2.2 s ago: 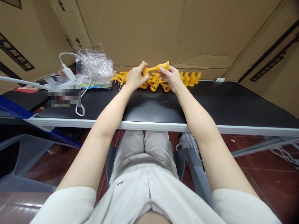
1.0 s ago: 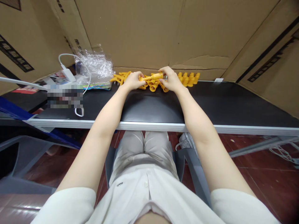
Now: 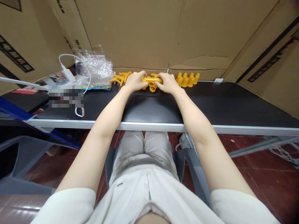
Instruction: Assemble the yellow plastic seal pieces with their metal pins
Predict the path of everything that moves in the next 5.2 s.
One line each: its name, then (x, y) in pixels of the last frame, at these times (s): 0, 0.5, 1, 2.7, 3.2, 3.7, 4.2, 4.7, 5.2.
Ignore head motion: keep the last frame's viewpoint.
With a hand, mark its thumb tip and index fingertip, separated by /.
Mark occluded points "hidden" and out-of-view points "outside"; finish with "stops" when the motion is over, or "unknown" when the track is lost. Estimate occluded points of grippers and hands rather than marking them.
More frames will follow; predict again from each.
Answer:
yellow T-handle with metal spiral pin: (144, 79) (145, 79) (142, 76) hidden (121, 74) hidden hidden hidden hidden
yellow flared plastic sleeve: (157, 80) (159, 78) (173, 69) (196, 79) stops
yellow T-handle with metal spiral pin: hidden hidden hidden (167, 82) (169, 78) (171, 75) (144, 66) (143, 75) (143, 77)
yellow flared plastic sleeve: hidden hidden hidden (177, 86) (178, 82) (180, 78) (159, 72) (156, 77) (156, 78)
right hand: (155, 83)/(155, 79) (155, 80)/(155, 78) (169, 70)/(169, 67) (191, 84)/(193, 83) unknown

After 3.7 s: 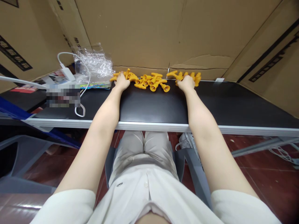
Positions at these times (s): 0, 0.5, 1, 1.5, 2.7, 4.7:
yellow T-handle with metal spiral pin: (172, 74) (145, 65) (143, 74) (143, 76) (144, 84) (127, 91)
yellow flared plastic sleeve: (180, 78) (159, 71) (157, 77) (157, 77) (154, 75) (178, 78)
right hand: (178, 81)/(182, 78) (158, 73)/(160, 70) (154, 77)/(155, 76) (156, 80)/(154, 75) (158, 71)/(150, 70) (179, 83)/(181, 76)

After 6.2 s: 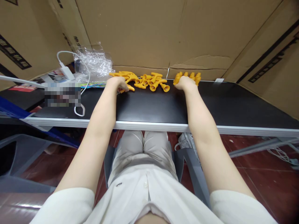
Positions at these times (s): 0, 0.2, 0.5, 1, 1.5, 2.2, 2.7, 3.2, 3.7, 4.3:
yellow T-handle with metal spiral pin: (128, 88) (129, 76) (122, 70) (123, 72) hidden hidden hidden hidden hidden hidden
yellow T-handle with metal spiral pin: (161, 81) (161, 81) (161, 81) (159, 81) (162, 81) (168, 63) (151, 62) (144, 73) (145, 76) (146, 80)
yellow flared plastic sleeve: (165, 87) (165, 87) (165, 87) (163, 84) (169, 81) (177, 69) (162, 68) (158, 72) (157, 76) (162, 75)
left hand: (125, 92)/(125, 87) (127, 85)/(126, 80) (125, 75)/(121, 72) (127, 81)/(127, 77) (129, 80)/(125, 73) (131, 81)/(125, 74) (144, 77)/(144, 62) (144, 79)/(146, 70) (145, 81)/(148, 73) (147, 84)/(148, 82)
right hand: (176, 85)/(179, 77) (173, 85)/(176, 80) (170, 86)/(172, 81) (161, 89)/(160, 85) (167, 86)/(167, 80) (178, 69)/(175, 67) (160, 71)/(160, 66) (159, 74)/(155, 71) (157, 77)/(154, 76) (163, 74)/(159, 73)

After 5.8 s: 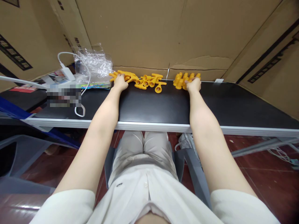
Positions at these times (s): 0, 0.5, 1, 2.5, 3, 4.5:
yellow T-handle with metal spiral pin: (161, 83) (161, 83) (159, 82) (144, 76) (144, 78) (124, 72)
yellow flared plastic sleeve: (158, 89) (158, 89) (158, 89) (157, 76) (157, 76) (184, 67)
left hand: (128, 82)/(128, 77) (128, 81)/(125, 74) (131, 80)/(133, 75) (145, 79)/(147, 73) (145, 81)/(146, 75) (128, 82)/(129, 76)
right hand: (185, 82)/(189, 81) (187, 78)/(192, 75) (154, 84)/(155, 88) (157, 75)/(154, 74) (156, 79)/(154, 75) (181, 68)/(182, 66)

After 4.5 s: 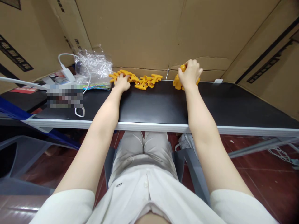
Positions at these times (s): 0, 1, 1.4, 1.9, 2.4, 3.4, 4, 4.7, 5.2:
yellow flared plastic sleeve: (183, 68) (191, 82) hidden hidden hidden (191, 84) stops
yellow T-handle with metal spiral pin: (138, 83) (138, 83) (139, 84) (139, 83) (144, 81) (157, 78) (148, 71) (147, 72) (147, 74)
yellow flared plastic sleeve: (142, 88) (142, 88) (143, 87) (142, 85) (148, 83) (164, 76) (161, 74) stops
left hand: (128, 83)/(129, 76) (132, 81)/(131, 77) (142, 87)/(143, 86) (145, 88)/(144, 88) unknown
right hand: (180, 68)/(181, 67) (191, 82)/(197, 77) (188, 71)/(189, 67) (182, 71)/(181, 68) (178, 73)/(177, 67) (165, 78)/(160, 74) (160, 76)/(159, 71) (158, 78)/(157, 74) (160, 76)/(158, 73)

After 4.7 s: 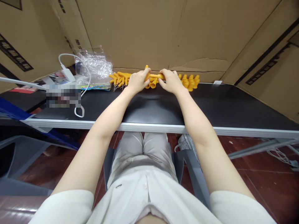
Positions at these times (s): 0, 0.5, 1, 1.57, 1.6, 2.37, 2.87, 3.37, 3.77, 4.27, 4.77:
yellow T-handle with metal spiral pin: (147, 73) (147, 75) (148, 79) (146, 79) (146, 79) (123, 67) (123, 72) stops
yellow flared plastic sleeve: (159, 77) (160, 76) (160, 77) (158, 79) (158, 79) (168, 74) (203, 81) (197, 85) stops
left hand: (147, 80)/(151, 71) (148, 80)/(150, 75) (148, 81)/(150, 79) (145, 81)/(147, 79) (145, 81)/(147, 79) (129, 77)/(129, 69) (130, 80)/(128, 74) (131, 83)/(127, 73) (136, 86)/(133, 77) (131, 87)/(136, 86) (133, 87)/(132, 76)
right hand: (157, 79)/(157, 75) (160, 77)/(158, 74) (160, 76)/(157, 73) (157, 82)/(155, 78) (158, 82)/(155, 77) (167, 77)/(165, 73) (203, 82)/(204, 77) (200, 86)/(203, 79) (186, 76)/(185, 66) (157, 84)/(152, 79) (138, 88)/(136, 84)

